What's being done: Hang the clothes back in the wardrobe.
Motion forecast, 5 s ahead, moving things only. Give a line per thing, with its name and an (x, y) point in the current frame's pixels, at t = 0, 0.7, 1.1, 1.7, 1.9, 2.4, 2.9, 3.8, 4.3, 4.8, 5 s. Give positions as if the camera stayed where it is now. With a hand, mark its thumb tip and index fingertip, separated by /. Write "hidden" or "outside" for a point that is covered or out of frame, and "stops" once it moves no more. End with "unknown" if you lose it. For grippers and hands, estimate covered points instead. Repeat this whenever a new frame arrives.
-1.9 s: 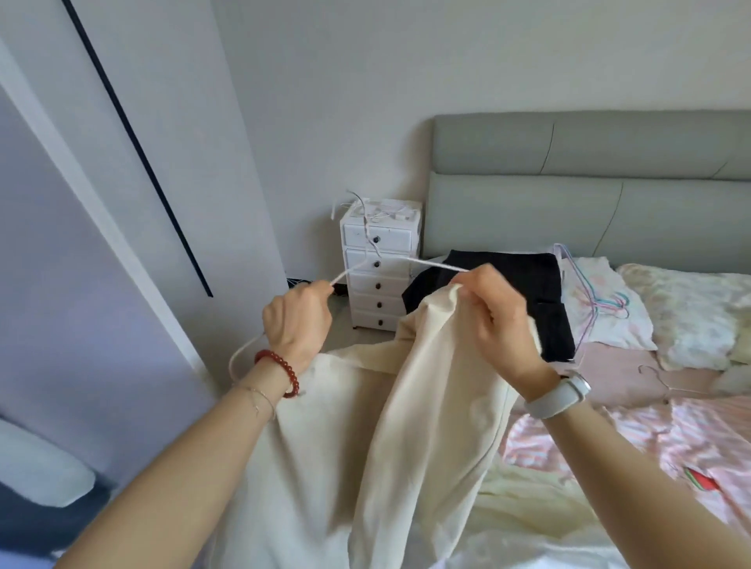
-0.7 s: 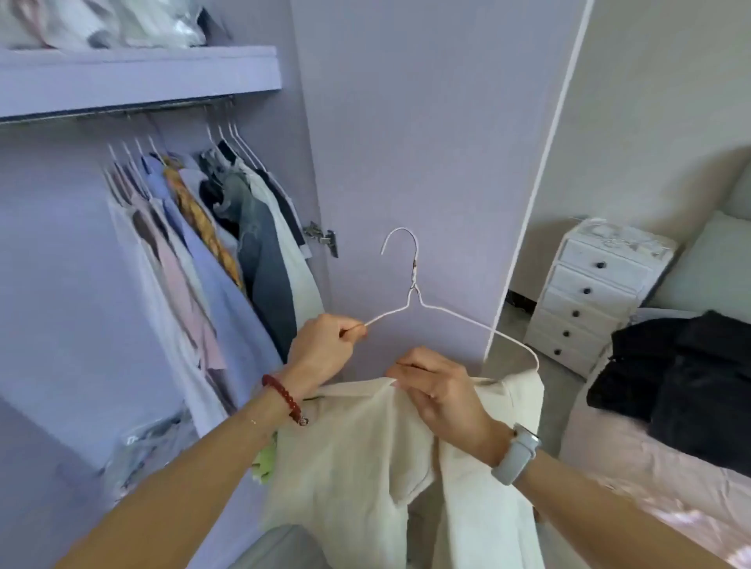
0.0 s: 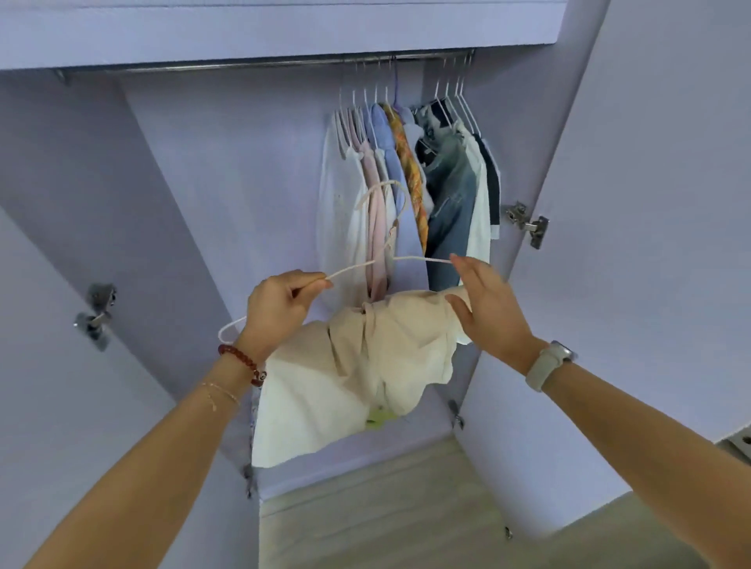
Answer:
cream trousers on white hanger: (358, 358) (311, 319) (277, 244) (310, 225) stops
left hand: (322, 279)/(332, 282) (243, 173)/(204, 156) (250, 88)/(238, 19) (259, 101)/(244, 39) (278, 179)/(267, 134) (478, 359)/(489, 328) outside outside outside outside outside
right hand: (452, 296)/(453, 261) (342, 214)/(336, 221) (329, 152)/(319, 152) (322, 170)/(318, 167) (337, 181)/(336, 162) (541, 380)/(547, 356) outside outside outside outside unknown

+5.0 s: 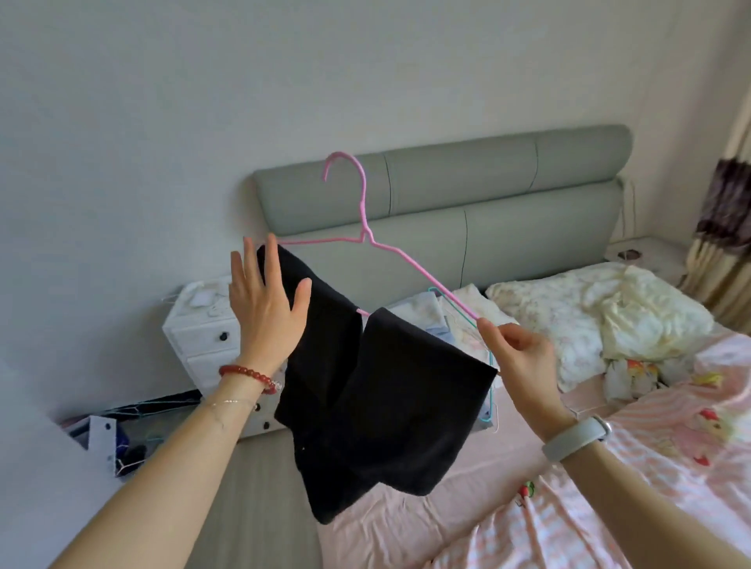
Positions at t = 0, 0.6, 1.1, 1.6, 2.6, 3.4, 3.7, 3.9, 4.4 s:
black trousers on pink hanger: (370, 393) outside outside outside hidden hidden hidden hidden hidden
left hand: (304, 277)/(267, 234) outside/(44, 564) unknown
right hand: (479, 318)/(501, 360) (608, 564)/(599, 468) unknown

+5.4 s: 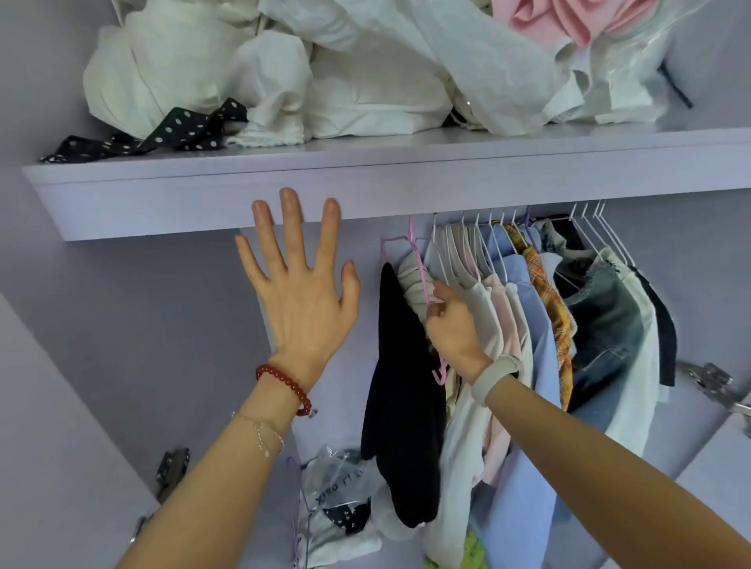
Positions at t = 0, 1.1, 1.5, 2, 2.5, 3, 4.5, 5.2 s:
black trousers on pink hanger: (405, 399) hidden hidden hidden hidden hidden (442, 430) (442, 430)

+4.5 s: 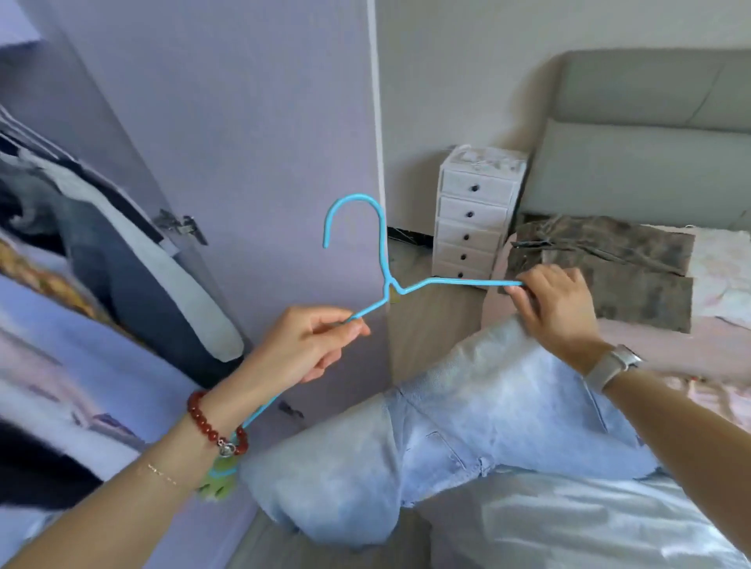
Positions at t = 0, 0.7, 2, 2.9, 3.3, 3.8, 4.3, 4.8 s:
light blue jeans on blue hanger: (440, 434) (172, 486) outside outside stops
camouflage trousers on white hanger: (610, 267) (610, 267) (610, 267) (610, 267) (610, 267) (610, 267) (610, 267) (587, 286)
left hand: (355, 322)/(369, 333) outside unknown
right hand: (512, 280)/(524, 291) (101, 380)/(136, 381) outside (261, 354)/(252, 329) (542, 361)/(542, 338) (677, 322)/(681, 311) (682, 333)/(683, 340) (701, 304)/(688, 308)

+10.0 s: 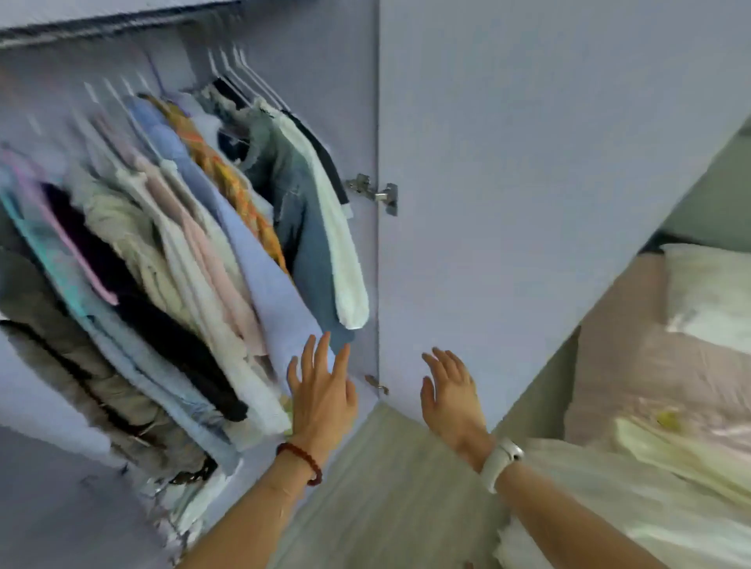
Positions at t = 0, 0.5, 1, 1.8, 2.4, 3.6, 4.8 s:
white crochet dress on white hanger: (598, 504) (598, 504) outside outside outside (155, 513) (11, 436)
left hand: (345, 396)/(345, 358) (730, 514)/(726, 478) outside outside outside outside outside
right hand: (427, 377)/(426, 351) outside outside outside outside (241, 404)/(251, 430) outside

